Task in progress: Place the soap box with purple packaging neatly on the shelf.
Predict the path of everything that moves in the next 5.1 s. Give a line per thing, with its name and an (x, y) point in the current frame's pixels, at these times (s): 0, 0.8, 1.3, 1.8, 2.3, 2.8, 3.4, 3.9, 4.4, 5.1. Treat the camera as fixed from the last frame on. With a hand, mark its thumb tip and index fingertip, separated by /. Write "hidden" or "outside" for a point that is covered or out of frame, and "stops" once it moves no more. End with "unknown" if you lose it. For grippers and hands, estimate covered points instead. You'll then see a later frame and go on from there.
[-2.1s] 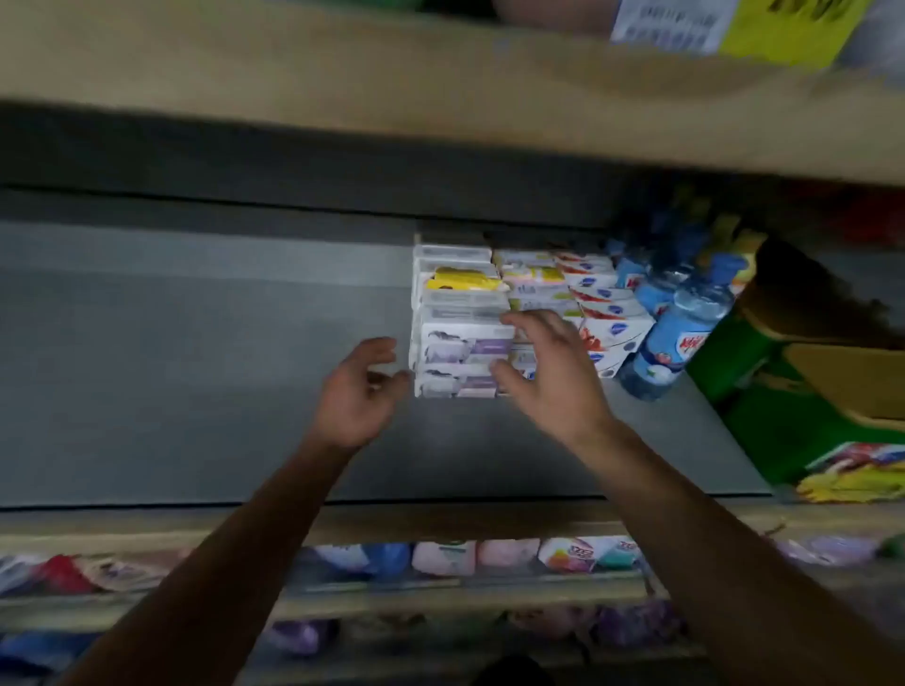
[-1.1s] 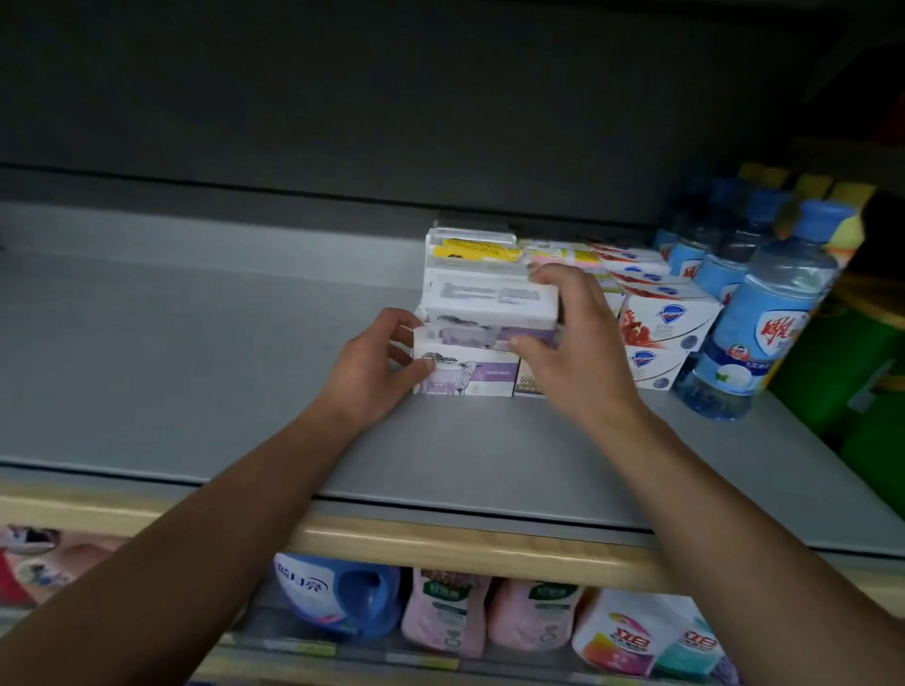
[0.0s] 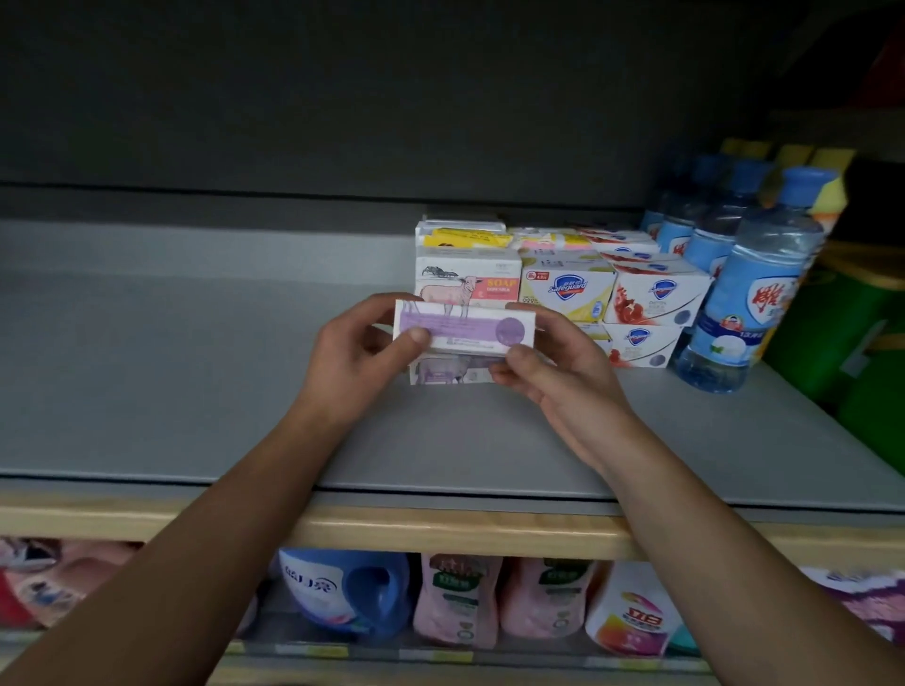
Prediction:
white and purple soap box: (464, 327) (465, 339) (485, 317) (484, 328) (481, 329) (427, 334) (298, 338) (307, 316) (277, 283) (291, 265)
left hand: (424, 326)/(427, 308) (409, 314)/(431, 304) (431, 327)/(430, 273) (423, 324)/(432, 285) (426, 341)/(425, 285) (397, 323)/(391, 273) (259, 329)/(281, 303) (294, 316)/(306, 286) (287, 293)/(274, 254) (338, 286)/(303, 246)
right hand: (500, 353)/(502, 312) (525, 329)/(506, 320) (541, 331)/(546, 273) (528, 336)/(521, 307) (501, 376)/(511, 304) (471, 327)/(473, 295) (421, 308)/(437, 254) (419, 300)/(437, 253) (413, 285)/(432, 252) (411, 281)/(432, 253)

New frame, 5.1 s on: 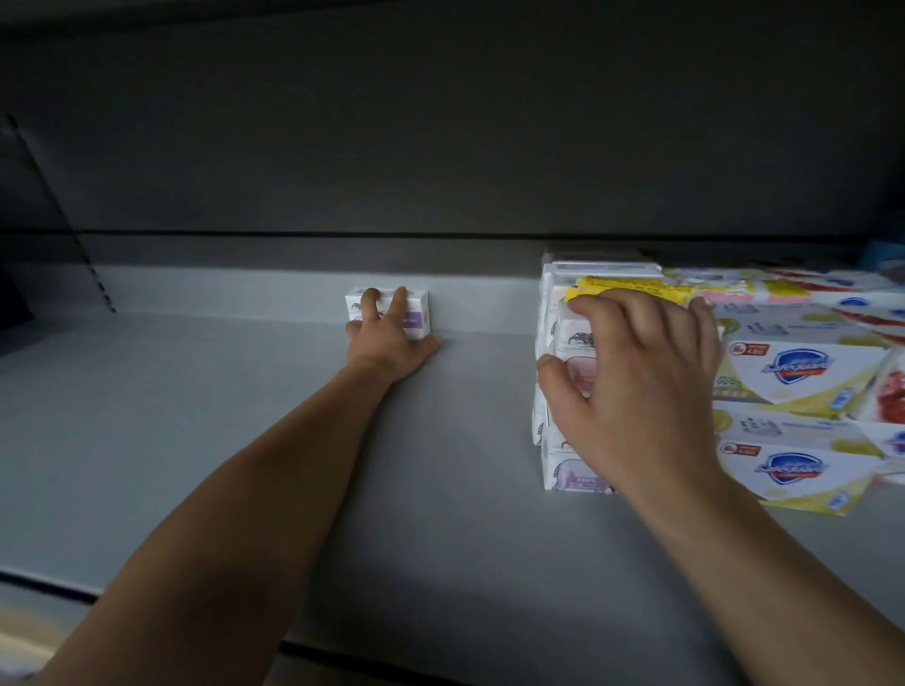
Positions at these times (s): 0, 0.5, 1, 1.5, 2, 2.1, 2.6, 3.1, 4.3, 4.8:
white and purple soap box: (581, 471) (581, 471) (592, 435) (585, 451) (628, 442) (629, 441) (586, 447) (609, 442) (570, 499) (421, 455)
left hand: (438, 336)/(400, 290) (471, 374)/(470, 356) (572, 464)/(551, 410) (540, 427)/(558, 436) (560, 429)/(554, 498) (562, 432)/(556, 492) (508, 389)/(559, 444) (551, 473)/(552, 371) (527, 505)/(517, 432) (374, 452)/(377, 400)
right hand: (555, 353)/(579, 311) (604, 373)/(608, 335) (664, 491)/(650, 430) (647, 544)/(648, 414) (743, 455)/(709, 448) (726, 444)/(708, 451) (658, 546)/(648, 443) (689, 476)/(680, 423) (640, 512)/(636, 482) (578, 421)/(592, 343)

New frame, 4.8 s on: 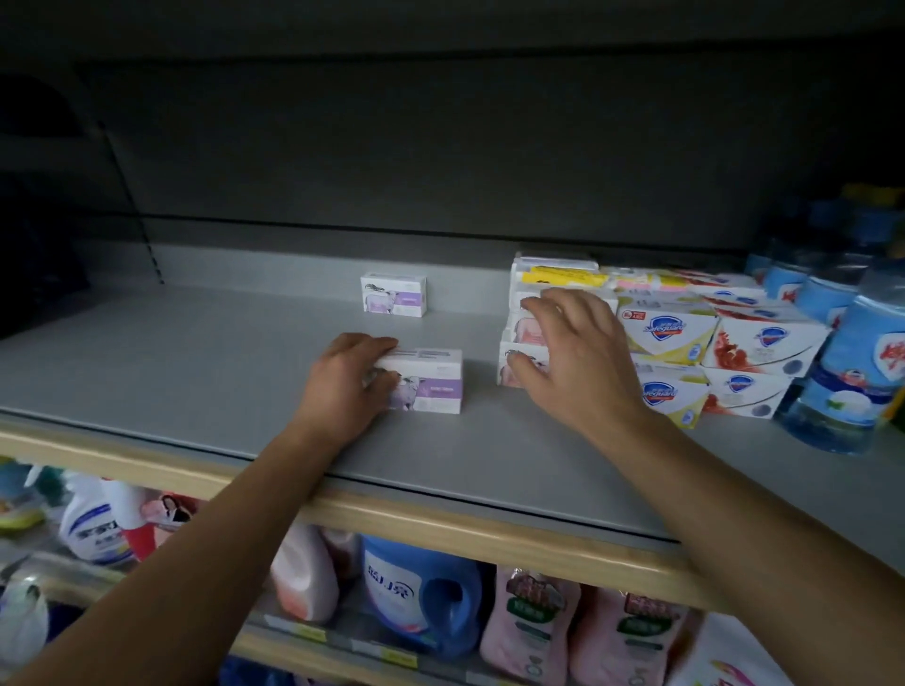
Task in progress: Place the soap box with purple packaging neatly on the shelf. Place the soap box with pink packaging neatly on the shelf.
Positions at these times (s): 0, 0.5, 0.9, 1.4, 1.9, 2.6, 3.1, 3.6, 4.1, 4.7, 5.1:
white and purple soap box: (417, 382) (394, 345) (389, 309) (389, 301) stops
white and pink soap box: (534, 322) (534, 322) (534, 322) (534, 322) (534, 322) (520, 309) (509, 307) (504, 310) (503, 302) (496, 305) (452, 360)
left hand: (386, 376)/(389, 342) (403, 360)/(404, 321) (410, 331)/(402, 289) (417, 323)/(401, 282) (489, 321)/(488, 301) (482, 318)/(482, 284) (443, 278)/(475, 317) (454, 281)/(482, 310) (471, 299)/(478, 278) (467, 299)/(463, 269) (412, 313)/(430, 342)
right hand: (518, 353)/(531, 306) (516, 351)/(529, 296) (514, 347)/(529, 295) (513, 345)/(530, 294) (575, 331)/(594, 287) (540, 325)/(551, 286) (550, 305)/(538, 319) (533, 322)/(540, 282) (546, 312)/(542, 289) (522, 347)/(528, 290) (474, 379)/(469, 330)

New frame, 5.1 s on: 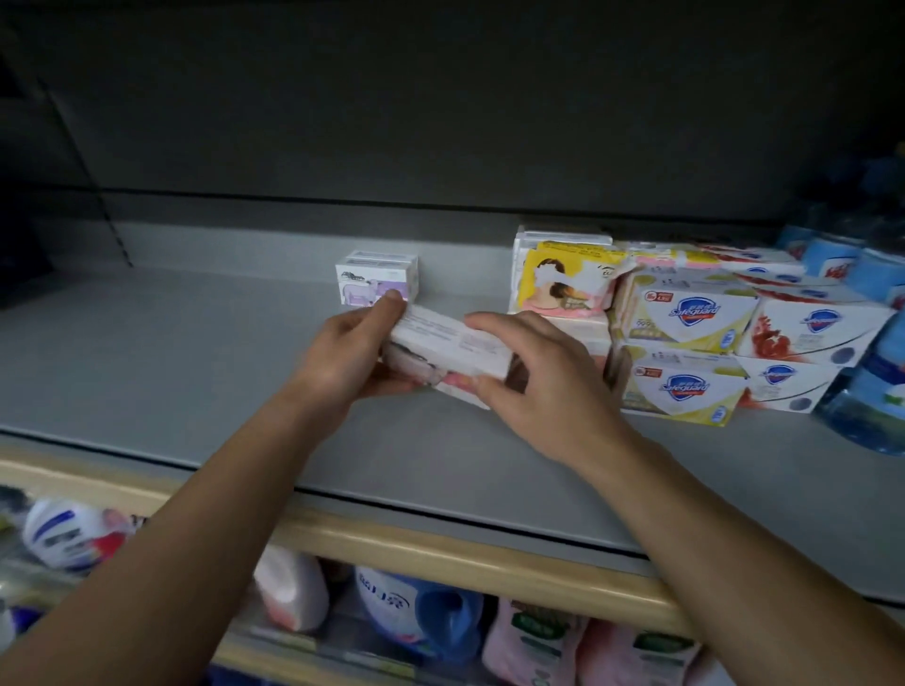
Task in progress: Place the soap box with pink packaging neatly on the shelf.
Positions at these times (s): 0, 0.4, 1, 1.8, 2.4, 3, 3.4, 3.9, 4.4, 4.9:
white and pink soap box: (447, 354) (414, 379) (371, 314) (359, 292) stops
white and pink soap box: (577, 341) (577, 341) (577, 341) (577, 341) (577, 341) (577, 341) (529, 366) (428, 396) (442, 393) (457, 380)
left hand: (400, 297)/(422, 330) (298, 377)/(295, 368) (284, 393)/(279, 376) (284, 394)/(281, 371) (284, 394)/(278, 378) (452, 434)/(442, 399) (454, 430)/(437, 389) (397, 385)/(402, 367) (398, 392)/(412, 383) (412, 388)/(415, 369)
right hand: (474, 374)/(467, 316) (435, 385)/(427, 341) (376, 320)/(374, 283) (369, 298)/(368, 268) (410, 354)/(420, 323) (553, 372)/(551, 323) (542, 363)/(530, 325) (457, 448)/(459, 353) (500, 365)/(476, 413) (515, 358)/(483, 385)

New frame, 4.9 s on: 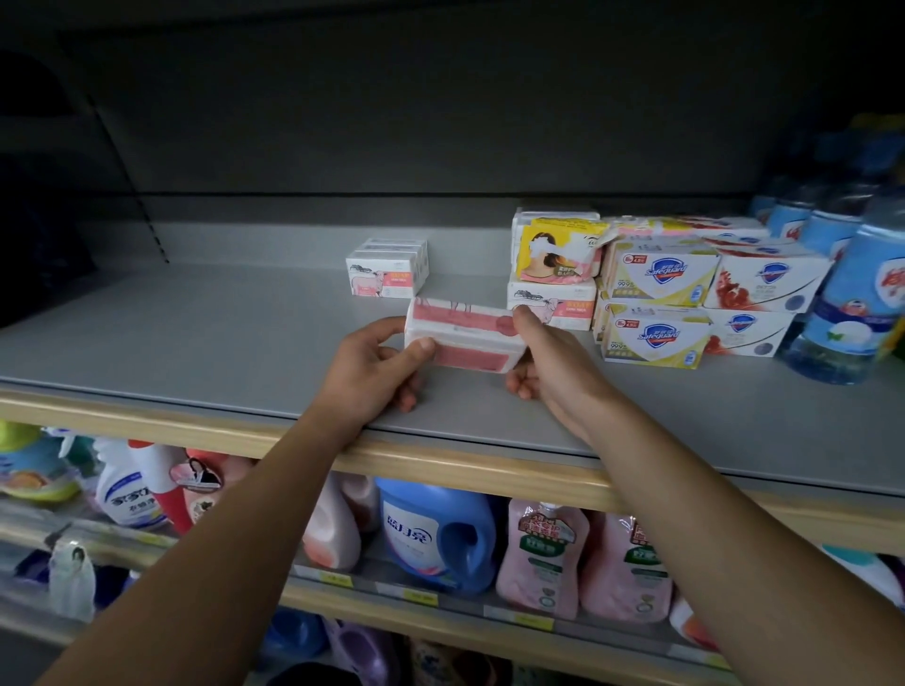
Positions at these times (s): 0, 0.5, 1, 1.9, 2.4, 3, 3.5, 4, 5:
white and pink soap box: (465, 335) (443, 339) (454, 334) (446, 345) (456, 360) (400, 331) (366, 288) (362, 286) (369, 283)
left hand: (429, 338)/(430, 327) (405, 335)/(421, 339) (413, 340)/(420, 311) (420, 337)/(426, 336) (422, 351)/(420, 334) (317, 368)/(301, 351) (314, 366)/(303, 355) (314, 367)/(303, 357) (427, 364)/(425, 351)
right hand: (512, 311)/(487, 338) (478, 368)/(488, 299) (489, 345)/(488, 330) (476, 358)/(487, 323) (486, 360)/(493, 312) (424, 340)/(405, 299) (388, 297)/(378, 264) (384, 293)/(372, 262) (546, 249)/(555, 207)

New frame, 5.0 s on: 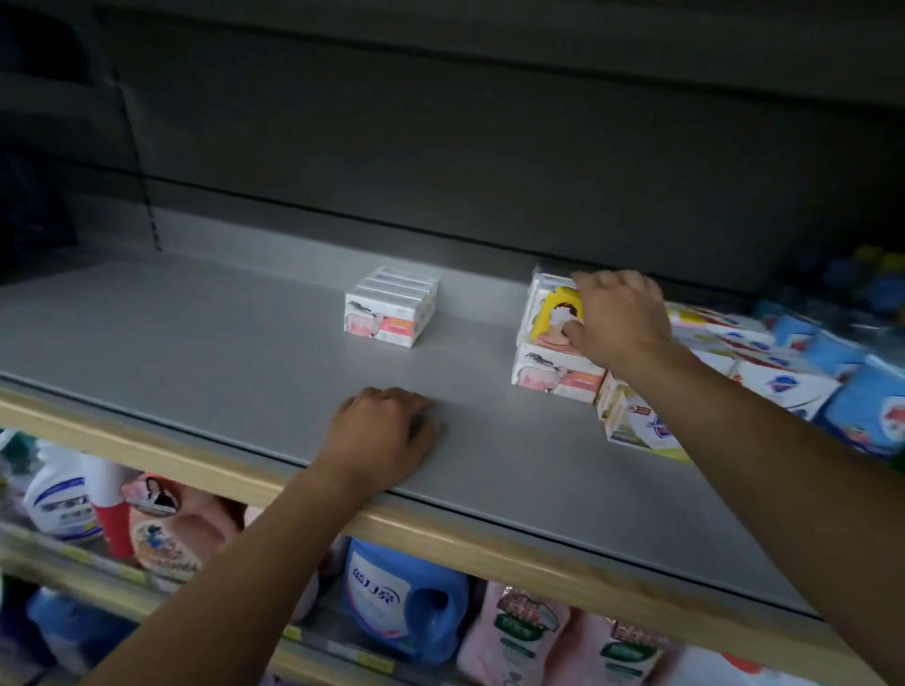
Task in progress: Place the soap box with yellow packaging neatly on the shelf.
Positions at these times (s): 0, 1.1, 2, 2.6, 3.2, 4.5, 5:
yellow soap packet: (568, 318) (422, 405) (428, 406) (221, 374) (165, 361) (150, 365) (150, 365)
left hand: (434, 419)/(431, 403) (406, 385)/(401, 367) (413, 383)/(412, 357) (214, 363)/(172, 350) (160, 381)/(143, 354) (438, 430)/(418, 418) (442, 433)/(422, 407)
right hand: (567, 320)/(581, 279) (437, 453)/(445, 370) (436, 439)/(449, 377) (321, 453)/(341, 402) (325, 458)/(335, 414) (547, 384)/(552, 336) (552, 375)/(545, 332)

